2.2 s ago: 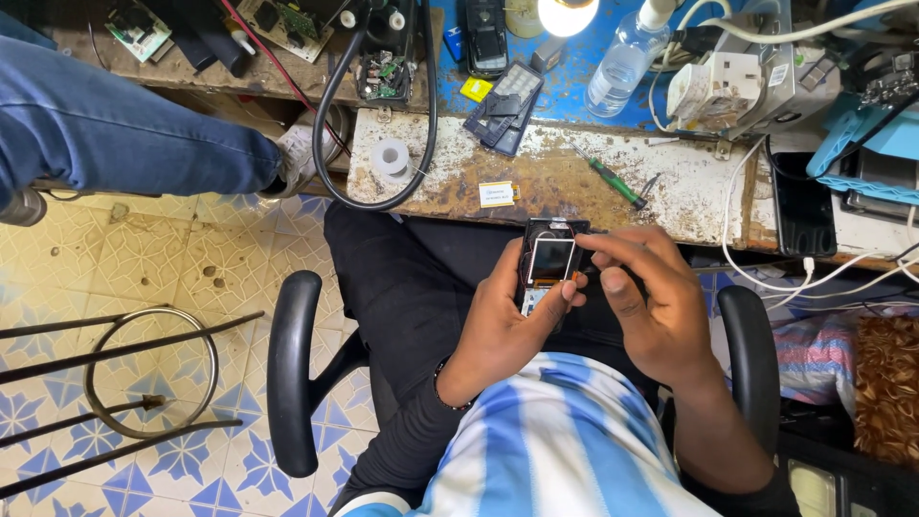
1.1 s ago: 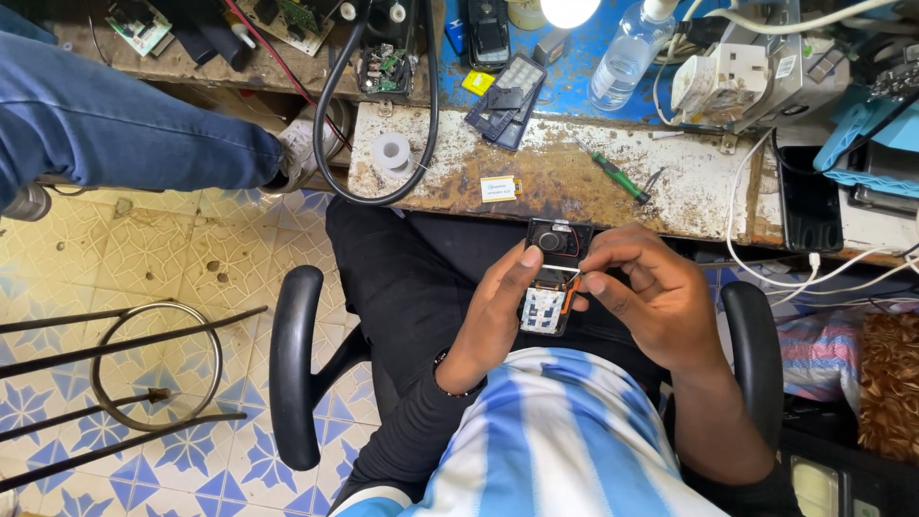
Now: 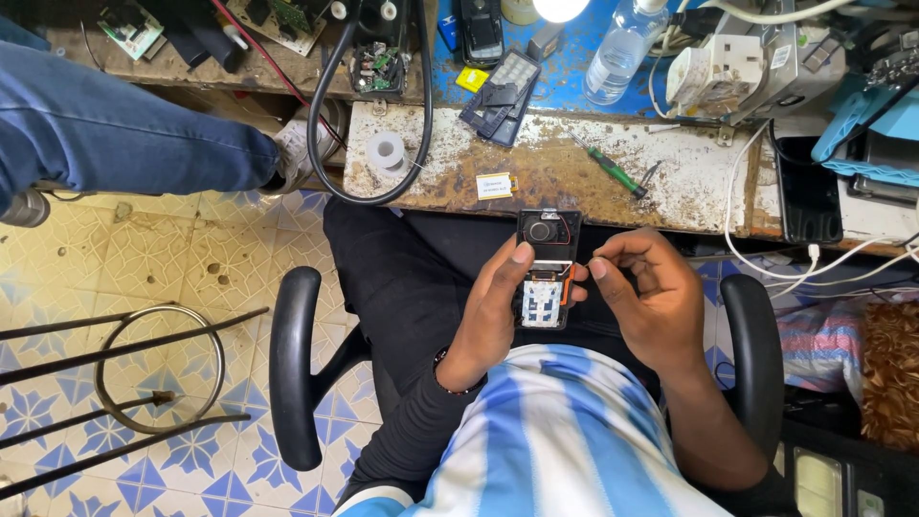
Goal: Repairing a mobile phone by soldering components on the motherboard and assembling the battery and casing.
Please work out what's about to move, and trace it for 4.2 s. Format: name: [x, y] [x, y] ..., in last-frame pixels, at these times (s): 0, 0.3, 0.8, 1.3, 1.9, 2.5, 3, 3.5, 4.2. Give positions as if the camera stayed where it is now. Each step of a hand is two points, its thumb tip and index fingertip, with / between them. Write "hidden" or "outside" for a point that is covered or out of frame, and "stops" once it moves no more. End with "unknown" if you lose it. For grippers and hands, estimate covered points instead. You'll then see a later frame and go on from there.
left hand: [528, 247]/[571, 250] [535, 262]/[570, 247] [540, 288]/[567, 238] [564, 308]/[585, 249] [562, 286]/[575, 254] [555, 298]/[571, 256] [562, 301]/[568, 257] [568, 301]/[566, 257] [566, 311]/[581, 249]
right hand: [598, 266]/[600, 256] [590, 271]/[593, 257] [586, 282]/[582, 266] [587, 275]/[589, 264] [583, 268]/[585, 258] [575, 277]/[571, 261] [575, 278]/[573, 261] [572, 274]/[582, 252] [610, 253]/[609, 226]

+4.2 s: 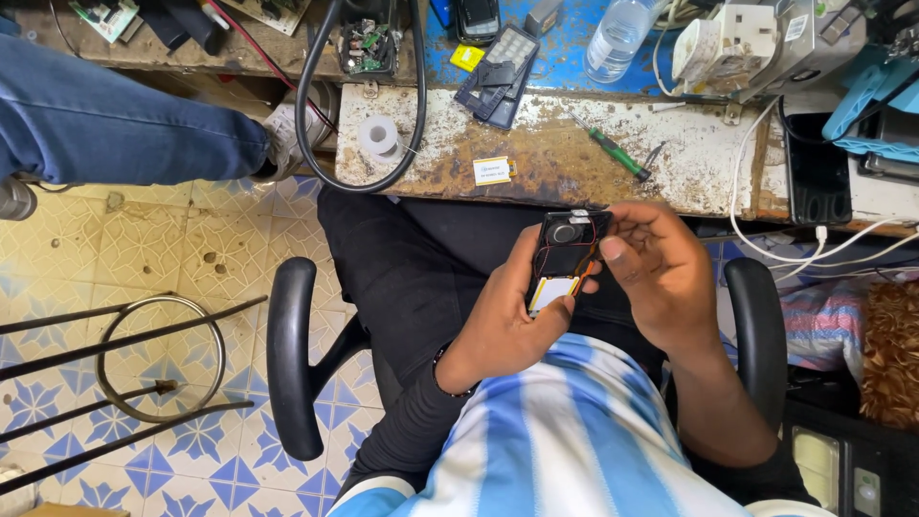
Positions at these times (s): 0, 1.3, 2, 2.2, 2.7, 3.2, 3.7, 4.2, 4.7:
opened black mobile phone: [564, 258] [554, 269] [556, 259] [552, 251] [536, 260] [540, 265] [546, 271] [523, 242] [423, 209]
left hand: [571, 300]/[586, 235] [572, 269]/[569, 252] [576, 273]/[572, 229] [573, 263]/[573, 230] [520, 229]/[556, 218] [519, 234]/[556, 204] [516, 230]/[558, 207] [490, 205]/[541, 216] [407, 183]/[418, 173]
right hand: [616, 239]/[614, 210] [586, 259]/[581, 231] [584, 243]/[586, 224] [586, 234]/[583, 214] [544, 318]/[550, 275] [545, 313]/[547, 280] [565, 292]/[560, 274] [604, 227]/[592, 212] [514, 188]/[514, 151]

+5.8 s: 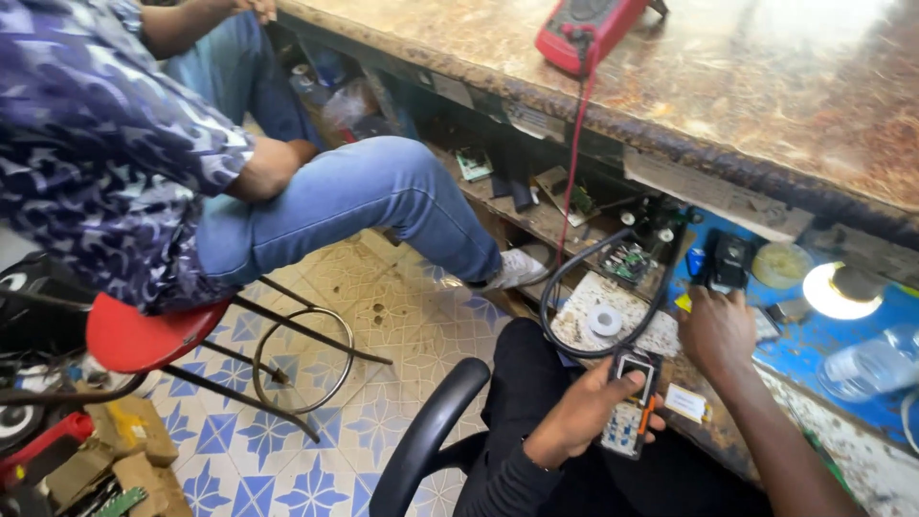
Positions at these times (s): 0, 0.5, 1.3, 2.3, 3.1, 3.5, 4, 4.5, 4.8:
opened black mobile phone: [629, 405] [635, 411] [639, 413] [671, 439] [673, 459] [670, 450] [667, 438] [669, 445] [669, 446]
yellow phone battery: [685, 302] [682, 313] [698, 308] [721, 503] outside outside outside outside outside
left hand: [642, 370]/[650, 369] [649, 378]/[659, 374] [659, 394]/[632, 357] [677, 412]/[690, 394] [694, 442]/[703, 402] [675, 417]/[695, 398] [651, 403]/[682, 382] [681, 429]/[697, 401] [677, 422]/[697, 420]
right hand: [677, 309]/[694, 292] [691, 323]/[680, 291] [708, 313]/[701, 305] [665, 493]/[692, 433] [657, 513]/[671, 464] [661, 511]/[678, 462] [658, 499]/[673, 460] [699, 502]/[719, 482] [663, 511]/[660, 499]

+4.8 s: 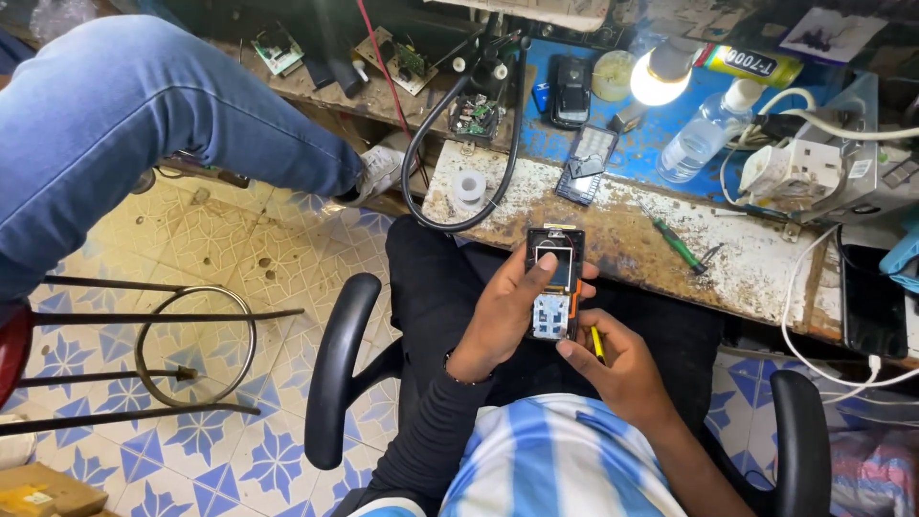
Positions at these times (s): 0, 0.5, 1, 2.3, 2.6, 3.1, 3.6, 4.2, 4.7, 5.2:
opened black mobile phone: [553, 284] [557, 287] [538, 269] [540, 293] [547, 297] [502, 289] [512, 287] [526, 290] [530, 295] [532, 295]
yellow phone battery: [597, 343] [601, 342] [566, 362] [607, 327] [581, 308] [606, 382] [569, 379] [578, 374] stops
left hand: [551, 260]/[570, 251] [564, 274]/[575, 250] [576, 266]/[519, 212] [518, 239]/[588, 228] [524, 245]/[594, 233] [458, 241]/[525, 208] [464, 258]/[526, 207] [484, 262]/[540, 207] [486, 263]/[541, 207] [492, 254]/[551, 211]
right hand: [562, 342]/[559, 333] [567, 341]/[568, 345] [545, 351]/[554, 345] [626, 325]/[610, 312] [595, 311]/[600, 283] [580, 374]/[557, 344] [544, 364]/[538, 315] [550, 363]/[549, 304] [547, 358]/[551, 303] [574, 354]/[559, 310]

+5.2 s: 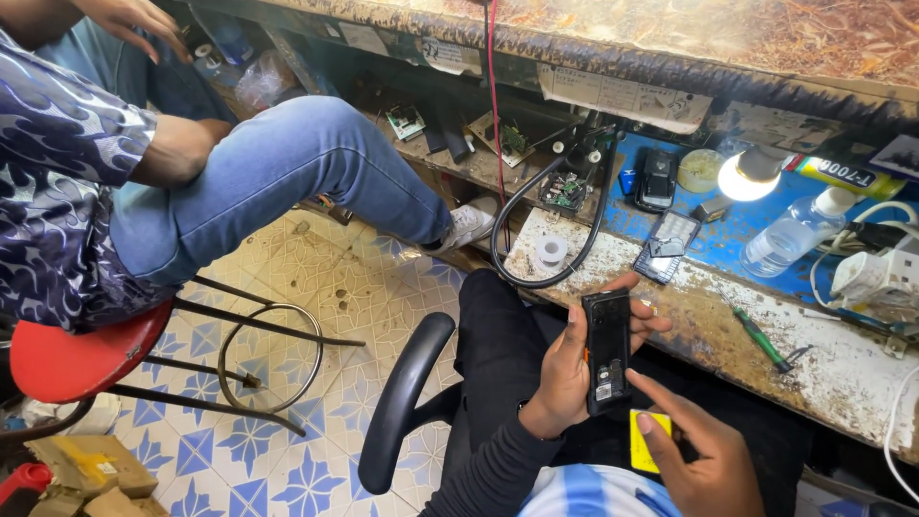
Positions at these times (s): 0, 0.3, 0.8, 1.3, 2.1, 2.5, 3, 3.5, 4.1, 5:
opened black mobile phone: [607, 352] [606, 351] [606, 351] [610, 356] [621, 361] [620, 362] [621, 364] [624, 361] [547, 312] [549, 313]
yellow phone battery: [649, 441] [632, 443] [632, 445] [686, 399] [624, 395] [617, 387] [618, 386] [626, 389] [700, 330] [693, 322]
left hand: [576, 308]/[634, 279] [574, 307]/[633, 277] [575, 307]/[634, 279] [579, 300]/[650, 290] [597, 310]/[667, 298] [595, 310]/[659, 295] [597, 312]/[660, 299] [611, 316]/[657, 307] [524, 265]/[567, 258] [530, 269]/[572, 259]
right hand: [642, 420]/[630, 375] [620, 429]/[614, 374] [623, 431]/[617, 376] [703, 402]/[689, 375] [643, 396]/[636, 369] [627, 386]/[624, 348] [622, 389]/[622, 351] [627, 388]/[636, 360] [706, 320]/[706, 306] [669, 338]/[671, 326]

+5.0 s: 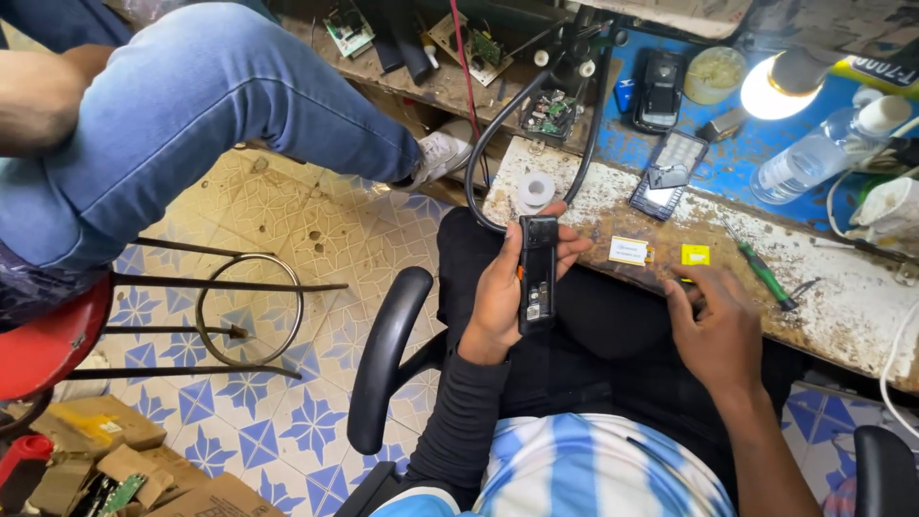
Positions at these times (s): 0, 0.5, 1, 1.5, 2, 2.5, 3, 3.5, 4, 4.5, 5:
opened black mobile phone: [537, 274] [539, 273] [537, 276] [535, 271] [545, 274] [542, 275] [534, 275] [539, 280] [541, 280] [550, 294] [555, 248]
dark phone front casing with keypad: [668, 175] [668, 175] [674, 169] [688, 178] [744, 220] [736, 208] [745, 264] stops
black and green phone battery: hidden hidden hidden hidden [680, 164] [680, 164] [675, 165] [676, 165] [679, 167] [714, 154] [684, 361]
left hand: [512, 225]/[562, 206] [514, 223]/[564, 207] [513, 223]/[562, 208] [513, 222]/[561, 206] [524, 224]/[571, 210] [519, 223]/[567, 210] [510, 221]/[561, 207] [518, 227]/[566, 211] [515, 225]/[567, 208] [524, 235]/[581, 217] [550, 249]/[555, 205]
right hand: [670, 285]/[672, 270] [671, 278]/[676, 263] [634, 195]/[703, 173] [667, 210]/[707, 185] [720, 248]/[764, 223] [700, 205]/[724, 185] [658, 186]/[677, 139] [655, 186]/[676, 134] [657, 182]/[670, 137] [700, 156]/[717, 132] [649, 310]/[633, 297]

